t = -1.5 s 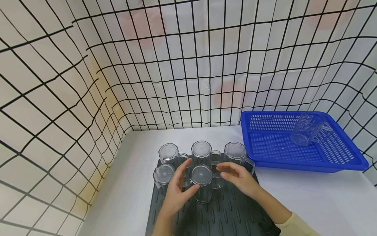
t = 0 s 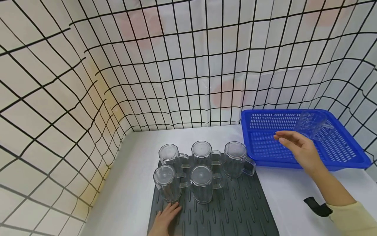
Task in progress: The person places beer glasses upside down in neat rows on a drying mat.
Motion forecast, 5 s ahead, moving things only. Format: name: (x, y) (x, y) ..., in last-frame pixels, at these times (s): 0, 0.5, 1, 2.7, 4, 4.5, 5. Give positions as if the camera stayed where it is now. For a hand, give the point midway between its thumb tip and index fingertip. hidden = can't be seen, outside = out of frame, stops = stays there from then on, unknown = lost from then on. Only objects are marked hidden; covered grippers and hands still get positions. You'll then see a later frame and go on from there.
clear beer glass with handle: (309, 126) (309, 126) (308, 128) (307, 127) hidden hidden (303, 135)
right hand: (279, 137) (324, 120) (338, 120) (334, 122) unknown

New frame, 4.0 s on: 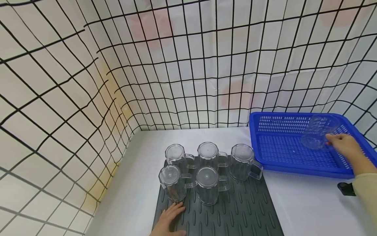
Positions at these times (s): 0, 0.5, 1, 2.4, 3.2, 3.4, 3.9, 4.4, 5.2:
clear beer glass with handle: hidden hidden (315, 139) (298, 132) (290, 139) (283, 142) (267, 151) (256, 159) (245, 160)

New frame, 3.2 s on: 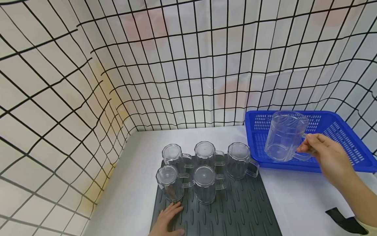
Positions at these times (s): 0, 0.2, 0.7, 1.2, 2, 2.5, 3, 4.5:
clear beer glass with handle: (285, 136) (278, 140) (263, 148) (253, 157) (241, 158) (240, 161) (241, 163) (238, 188)
right hand: (305, 140) (301, 145) (289, 153) (281, 162) (268, 161) (268, 164) (268, 166) (266, 204)

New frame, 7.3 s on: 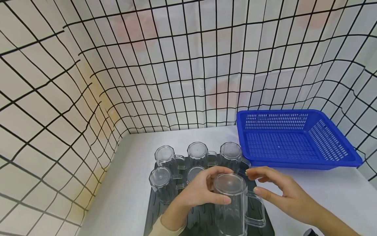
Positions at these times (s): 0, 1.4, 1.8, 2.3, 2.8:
clear beer glass with handle: (230, 204) (235, 193) (236, 188) (236, 185) hidden
right hand: (254, 179) (255, 188) (255, 185) (254, 182) unknown

